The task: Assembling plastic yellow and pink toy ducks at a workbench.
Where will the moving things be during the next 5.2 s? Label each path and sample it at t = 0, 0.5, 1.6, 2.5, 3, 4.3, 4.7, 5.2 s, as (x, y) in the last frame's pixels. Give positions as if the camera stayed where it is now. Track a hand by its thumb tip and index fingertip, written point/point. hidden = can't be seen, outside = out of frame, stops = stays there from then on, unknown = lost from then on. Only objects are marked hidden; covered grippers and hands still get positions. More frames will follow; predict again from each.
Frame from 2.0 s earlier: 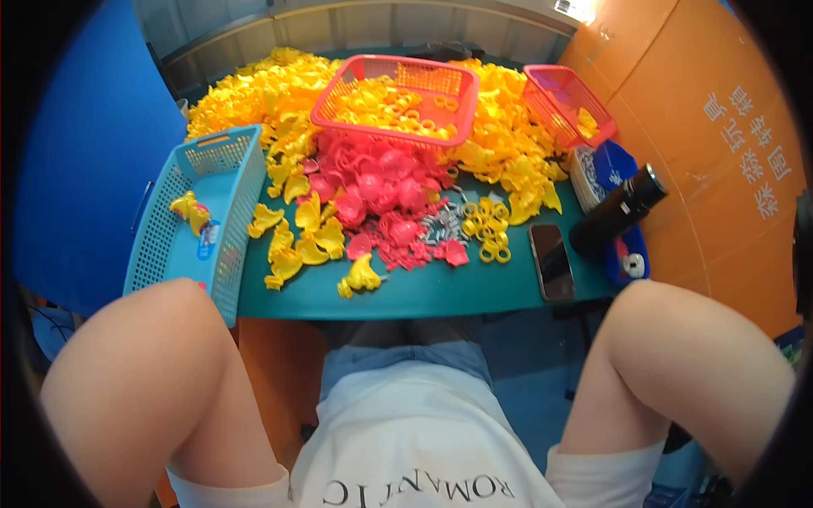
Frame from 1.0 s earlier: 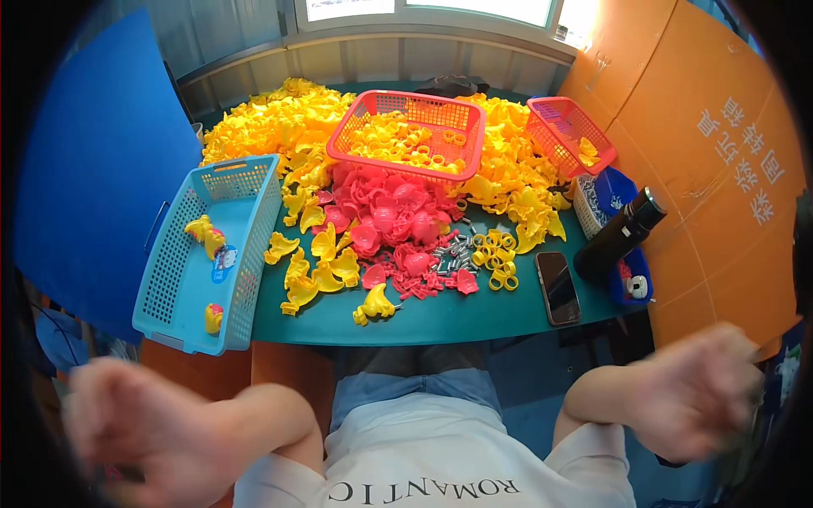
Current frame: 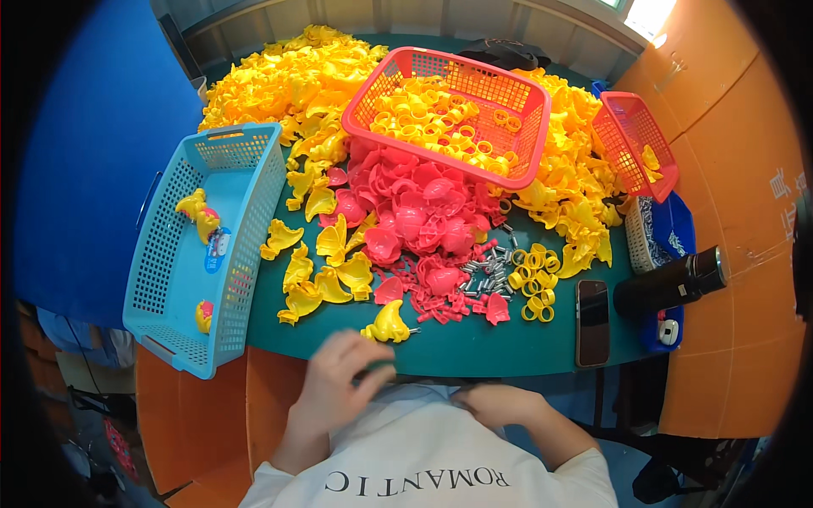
yellow toy half shell with metal pin: (387, 324) (377, 321) (427, 347) (440, 335) (457, 326) (472, 332) (400, 346) (361, 358)
small pink ridged strip: hidden (431, 315) (440, 332) (447, 312) (461, 313) (474, 329) hidden hidden
pink belly shell: (497, 309) (497, 309) (497, 309) (506, 309) (450, 338) (451, 349) (376, 346) (340, 353)
left hand: (387, 396)/(398, 377) (363, 328)/(371, 309) (431, 340)/(441, 319) (408, 311)/(443, 308) (428, 317)/(452, 306) (446, 340)/(461, 321) (359, 338)/(390, 321) (316, 336)/(356, 322)
right hand: (469, 407)/(461, 402) (441, 322)/(446, 312) (447, 342)/(449, 331) (499, 325)/(507, 315) (450, 360)/(454, 343) (450, 368)/(457, 358) (604, 324)/(613, 312) (617, 324)/(621, 308)

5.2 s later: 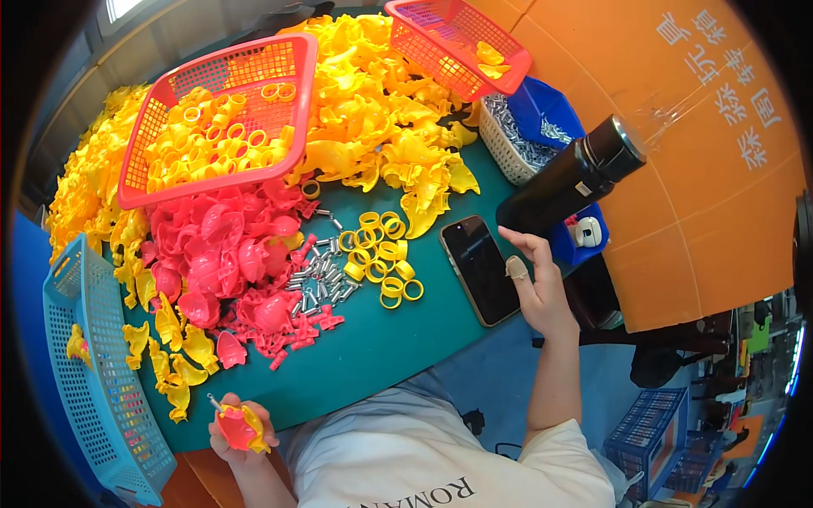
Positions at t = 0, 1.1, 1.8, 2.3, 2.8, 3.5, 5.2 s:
right hand: (512, 258)/(510, 237) (509, 268)/(501, 254) (501, 275)/(497, 262) (486, 277)/(480, 263) (487, 276)/(481, 262) (518, 280)/(511, 274) (546, 333)/(529, 323)

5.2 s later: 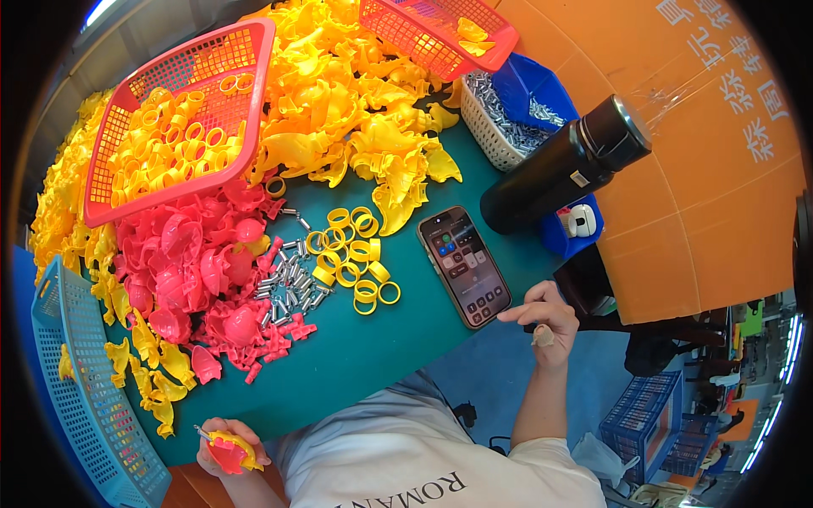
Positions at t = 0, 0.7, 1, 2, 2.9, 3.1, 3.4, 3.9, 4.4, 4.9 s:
yellow toy half shell with metal pin: (240, 450) (240, 451) (240, 451) (239, 449) (240, 448) (242, 449) (245, 450) (253, 432) (267, 406) (290, 406)
small pink ridged strip: hidden hidden hidden hidden hidden hidden hidden hidden (257, 382) (284, 382)
pink belly shell: (227, 455) (228, 456) (227, 456) (226, 454) (226, 453) (229, 454) (233, 454) (238, 438) (251, 414) (274, 413)
left hand: (201, 448)/(217, 421) (202, 452)/(213, 419) (200, 452)/(213, 419) (200, 449)/(214, 415) (200, 447)/(214, 412) (202, 449)/(218, 417) (204, 449)/(225, 420) (213, 440)/(235, 403) (226, 412)/(253, 373) (250, 408)/(279, 368)
right hand: (537, 336)/(518, 323) (535, 327)/(521, 312) (511, 328)/(508, 308) (522, 274)/(516, 254) (467, 297)/(505, 245) (462, 284)/(497, 234) (485, 270)/(501, 233) (443, 279)/(493, 217) (383, 334)/(381, 313) (319, 334)/(322, 328)

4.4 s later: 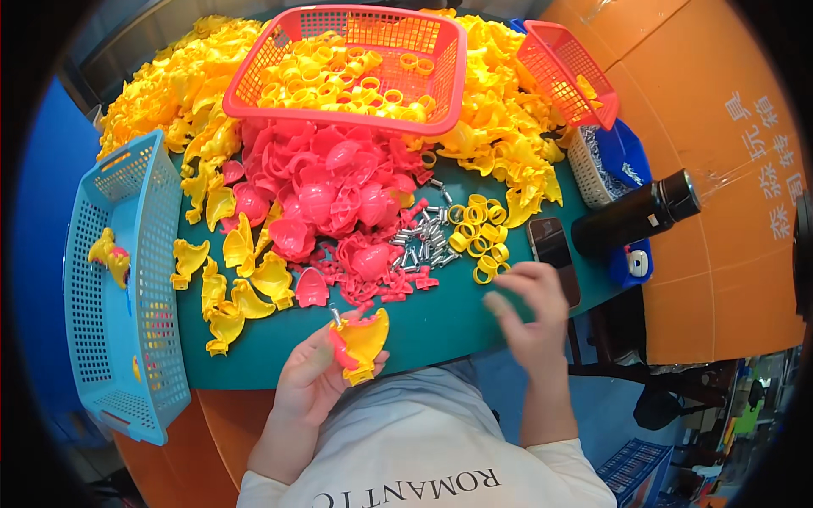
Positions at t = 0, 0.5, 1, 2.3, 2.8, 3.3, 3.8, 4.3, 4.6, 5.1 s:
yellow toy half shell with metal pin: (363, 344) (390, 348) (340, 349) (396, 361) (398, 349) (376, 335) (378, 331) (410, 332) (418, 335) (411, 339)
small pink ridged strip: (362, 319) (394, 323) (335, 324) (402, 340) (403, 326) (377, 309) (377, 306) (408, 306) stops
pink belly shell: (342, 349) (370, 352) (319, 355) (371, 360) (375, 351) (353, 339) (357, 336) (390, 341) (402, 346) (403, 344)
yellow toy half shell: hidden hidden hidden hidden (515, 262) (438, 337) (434, 321) (464, 339) (458, 343) (446, 347)
bunch of yellow half shells: (525, 165) (525, 165) (525, 165) (484, 189) (488, 199) stops
left hand: (322, 339)/(353, 311) (357, 338)/(381, 313) (300, 350)/(330, 324) (354, 350)/(390, 326) (359, 347)/(390, 321) (343, 333)/(362, 311) (342, 331)/(364, 309) (381, 344)/(395, 309) (393, 349)/(405, 310) (394, 347)/(403, 308)
right hand: (492, 302)/(501, 281) (429, 292)/(437, 286) (461, 276)/(467, 269) (500, 167)/(490, 161) (498, 272)/(517, 250) (453, 341)/(448, 336) (438, 354)/(443, 301) (456, 397)/(460, 302) (448, 394)/(453, 311) (436, 378)/(441, 318)

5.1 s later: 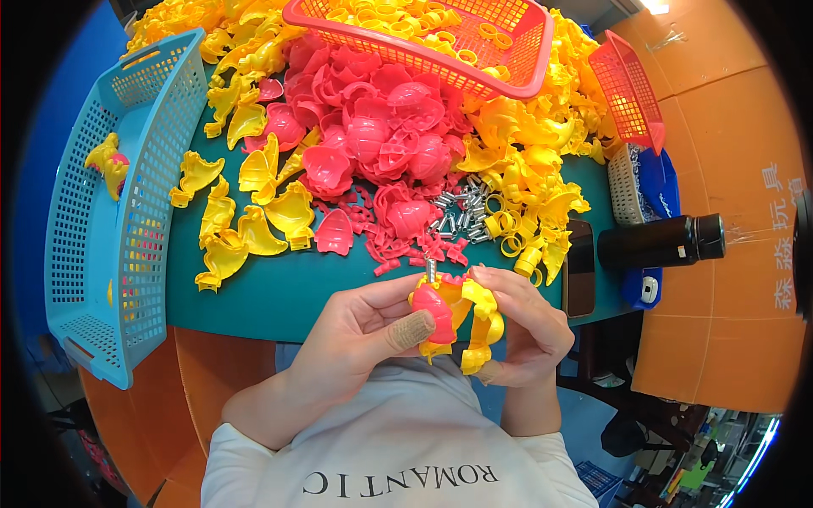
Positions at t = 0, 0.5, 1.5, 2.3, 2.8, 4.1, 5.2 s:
yellow toy half shell with metal pin: (443, 311) (434, 334) (447, 325) (447, 331) (572, 271) (524, 285) hidden
pink belly shell: (433, 315) (447, 333) (462, 338) (444, 341) (569, 277) (529, 287) hidden
yellow toy half shell: (483, 326) (472, 333) (482, 325) (451, 353) (574, 290) (527, 304) hidden
left hand: (429, 316)/(436, 275) (425, 341)/(440, 289) (434, 353)/(446, 291) (428, 369)/(432, 326) (482, 316)/(494, 294) (450, 331)/(451, 293) (281, 236)/(262, 191)
right hand: (459, 359)/(490, 293) (451, 374)/(473, 307) (479, 361)/(479, 295) (436, 373)/(443, 313) (560, 290)/(576, 260) (513, 304)/(511, 270) (510, 297)/(511, 278)

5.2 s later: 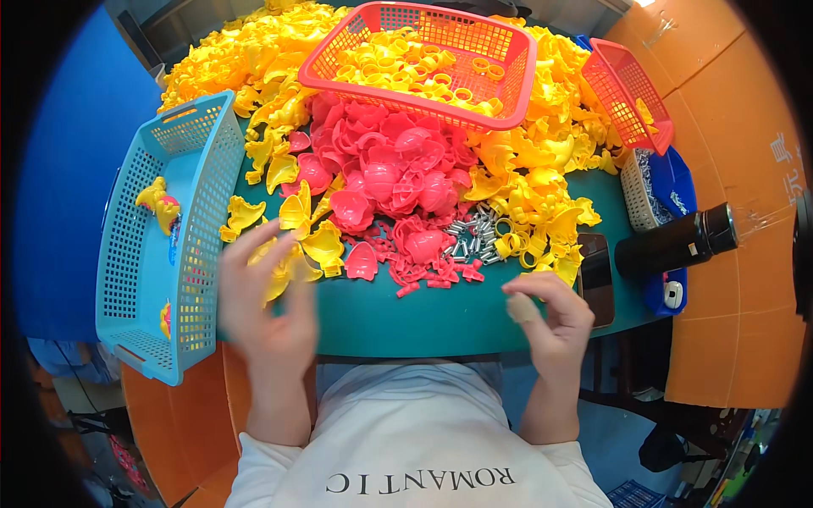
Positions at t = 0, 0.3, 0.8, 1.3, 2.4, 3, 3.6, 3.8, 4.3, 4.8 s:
yellow toy half shell: (324, 246) (324, 246) (314, 252) (353, 252) (416, 353) (438, 340) (438, 339) (441, 343) (447, 350) (422, 372)
small metal pin: hidden hidden hidden hidden hidden hidden (453, 250) (449, 310) (449, 325) hidden
left hand: (308, 267)/(289, 232) (333, 248)/(322, 203) (292, 282)/(245, 244) (323, 289)/(278, 247) (410, 351)/(420, 331) (440, 346)/(444, 318) (441, 339)/(451, 318) (444, 333)/(456, 322) (448, 330)/(461, 329) (417, 358)/(430, 356)
right hand: (512, 311)/(512, 293) (439, 267)/(443, 247) (333, 277)/(317, 238) (378, 302)/(381, 278) (478, 257)/(484, 249) (468, 252)/(464, 246) (466, 255)/(465, 250) (461, 313)/(456, 305) (471, 327)/(458, 324) (432, 349)/(428, 345)

